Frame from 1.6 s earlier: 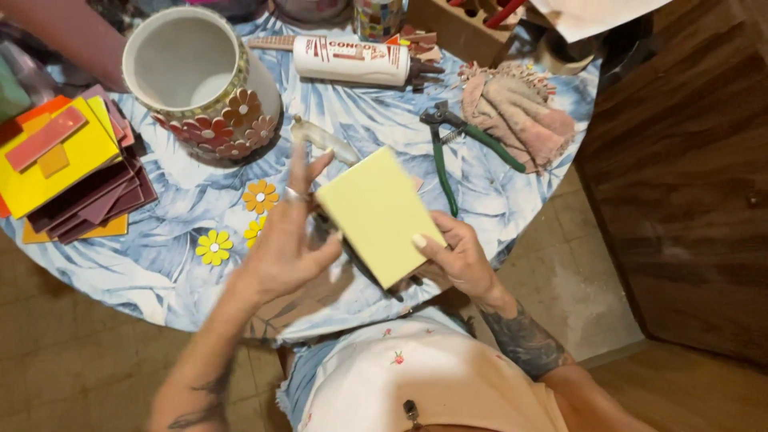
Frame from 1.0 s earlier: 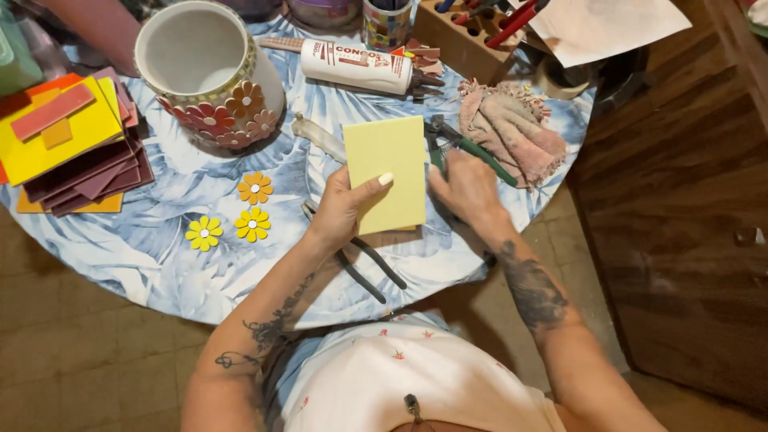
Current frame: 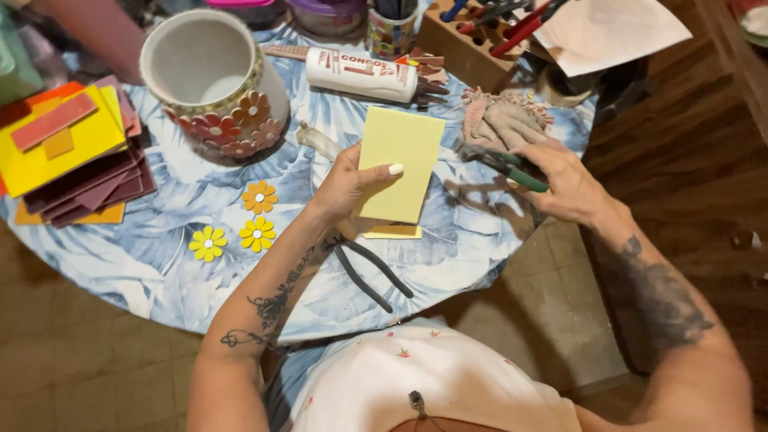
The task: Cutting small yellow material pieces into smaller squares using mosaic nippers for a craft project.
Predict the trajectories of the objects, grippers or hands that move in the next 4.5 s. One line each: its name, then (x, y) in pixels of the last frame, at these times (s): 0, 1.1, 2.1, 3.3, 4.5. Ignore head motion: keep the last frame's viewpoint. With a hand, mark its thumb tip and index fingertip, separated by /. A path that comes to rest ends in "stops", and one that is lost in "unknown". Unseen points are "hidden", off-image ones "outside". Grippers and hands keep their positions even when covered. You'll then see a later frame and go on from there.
pale yellow rectangular tile: (400, 166) (408, 173) stops
green-handled mosaic nippers: (502, 163) (488, 174) stops
left hand: (405, 167)/(398, 151) (412, 175)/(405, 158) (411, 176)/(404, 159) (411, 177)/(406, 162) (413, 180)/(407, 166)
right hand: (515, 189)/(509, 156) (520, 196)/(502, 168) (518, 194)/(504, 174) (522, 196)/(507, 176) (518, 194)/(502, 167)

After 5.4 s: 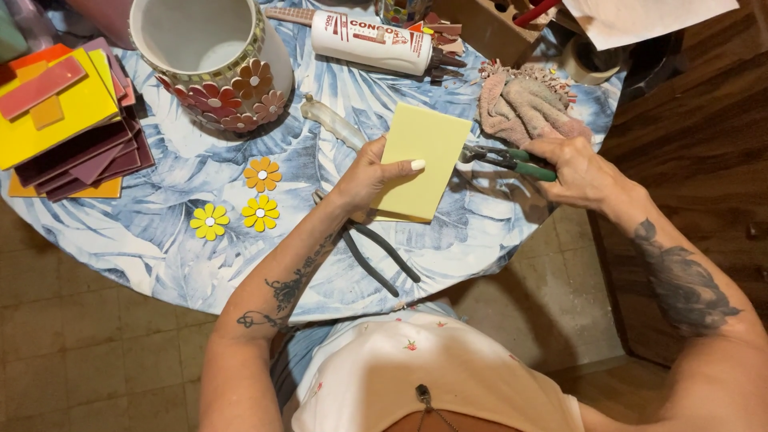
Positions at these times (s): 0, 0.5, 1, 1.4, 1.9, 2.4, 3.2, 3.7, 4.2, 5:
pale yellow rectangular tile: (424, 162) (418, 161) (270, 184) (15, 140) (2, 104) (31, 103) stops
green-handled mosaic nippers: (504, 160) (499, 155) (491, 167) (478, 168) (485, 164) (485, 164) (485, 164) (485, 164) (485, 164) (538, 173)
narrow yellow tile strip: (402, 218) (402, 218) (402, 218) (402, 218) (402, 218) (402, 218) (393, 217) (352, 262) (301, 271) (311, 254)
left hand: (426, 165)/(419, 150) (422, 164)/(416, 146) (238, 177)/(268, 166) outside (1, 132)/(5, 120) (18, 131)/(54, 134) (345, 268)/(355, 261) (342, 269)/(354, 244) (302, 279)/(302, 259) (308, 262)/(314, 245)
right hand: (533, 175)/(520, 161) (506, 186)/(523, 140) (484, 183)/(513, 155) (488, 190)/(505, 170) (499, 203)/(503, 191) (489, 203)/(491, 190) (398, 224)/(402, 209) (374, 256)/(377, 242) (449, 194)/(455, 186) (562, 213)/(559, 220)

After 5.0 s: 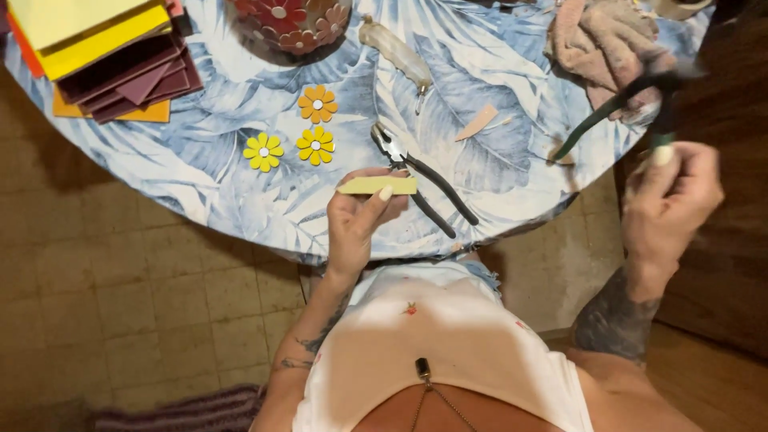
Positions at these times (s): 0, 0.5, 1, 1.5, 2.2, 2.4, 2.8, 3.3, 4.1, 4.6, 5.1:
green-handled mosaic nippers: (642, 102) (512, 130) (523, 130) (487, 145) (484, 150) (485, 149) (486, 145) (488, 138) (487, 138) (489, 123) (480, 136)
narrow yellow tile strip: (378, 186) (404, 159) (412, 156) (412, 152) (410, 153) (410, 153) (412, 150) stops
left hand: (388, 189)/(390, 174) (413, 160)/(412, 146) (418, 157)/(412, 145) (414, 150)/(413, 142) (419, 152)/(418, 144) (420, 152)/(419, 143) (420, 147)/(419, 138) (401, 140)/(407, 137) (399, 141)/(405, 139) (403, 142)/(405, 138) (408, 145)/(406, 142)
right hand: (668, 146)/(657, 156) (530, 153)/(549, 143) (535, 155)/(522, 135) (518, 159)/(508, 144) (516, 162)/(507, 147) (515, 160)/(508, 147) (511, 153)/(512, 146) (512, 145)/(517, 141) (511, 146)/(519, 145) (512, 137)/(519, 127) (508, 155)/(504, 133)

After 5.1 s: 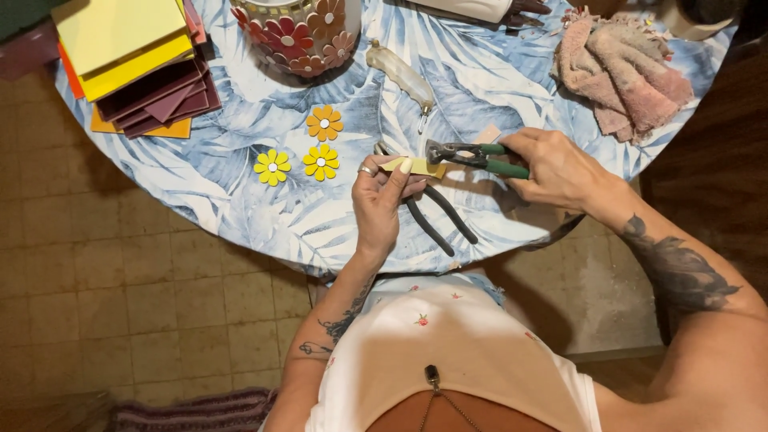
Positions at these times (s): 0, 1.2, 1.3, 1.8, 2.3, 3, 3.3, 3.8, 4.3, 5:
green-handled mosaic nippers: (476, 156) (483, 153) (479, 152) (473, 151) (471, 155) (471, 155) (479, 147) (580, 147) (570, 140) (498, 138)
pink-backed yellow tile shard: (487, 134) (487, 134) (487, 134) (487, 134) (487, 134) (487, 134) (487, 134) (487, 134) (496, 132) (448, 170)
left hand: (401, 165)/(400, 161) (396, 161)/(399, 157) (395, 161)/(399, 158) (400, 164)/(402, 162) (400, 166)/(403, 164) (403, 166)/(405, 164) (406, 162)/(408, 161) (453, 157)/(453, 147) (463, 142)/(463, 130) (424, 163)/(433, 165)
right hand: (504, 176)/(501, 154) (505, 162)/(515, 157) (503, 160)/(512, 155) (499, 170)/(500, 147) (499, 175)/(496, 152) (492, 168)/(501, 158) (503, 160)/(512, 154) (551, 164)/(531, 168) (550, 160)/(522, 170) (532, 161)/(518, 131)

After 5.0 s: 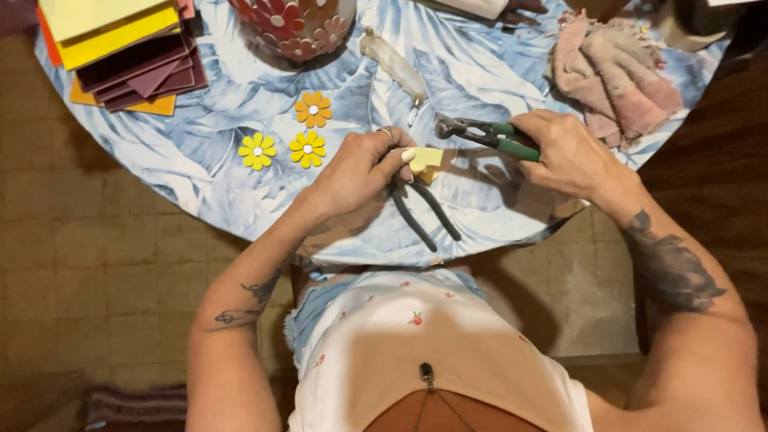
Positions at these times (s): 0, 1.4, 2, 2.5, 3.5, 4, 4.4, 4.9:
green-handled mosaic nippers: (486, 134) (461, 145) (463, 147) (462, 147) (457, 146) stops
pink-backed yellow tile shard: (425, 157) (393, 151) (394, 153) (394, 154) (400, 156) stops
left hand: (408, 153)/(417, 157) (377, 152)/(385, 153) (374, 155)/(382, 153) (374, 155)/(382, 152) (389, 157)/(396, 153) stops
right hand: (518, 160)/(507, 129) (487, 157)/(494, 152) (489, 154)/(496, 151) (489, 156)/(495, 152) (488, 169)/(483, 141) (483, 165)/(487, 148) stops

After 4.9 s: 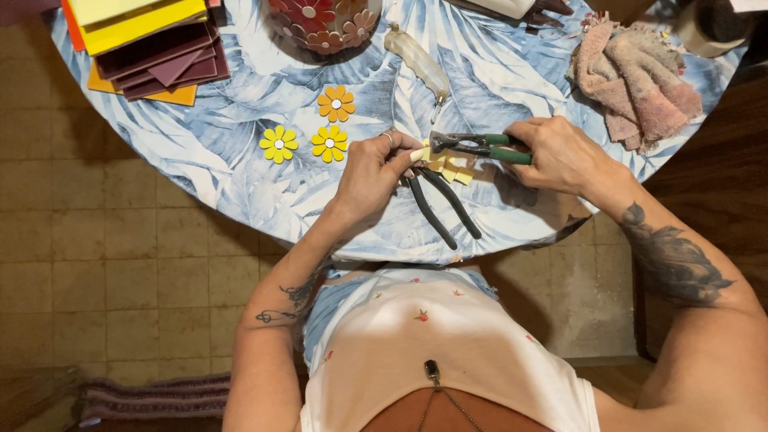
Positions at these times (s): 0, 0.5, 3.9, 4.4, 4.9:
green-handled mosaic nippers: (479, 145) (481, 146) (594, 102) (603, 115) (618, 74)
pink-backed yellow tile shard: (424, 152) (426, 152) (425, 136) stops
right hand: (504, 158)/(511, 148) (505, 159)/(517, 153) (570, 98)/(640, 94) (579, 107)/(664, 103) (509, 163)/(542, 136)

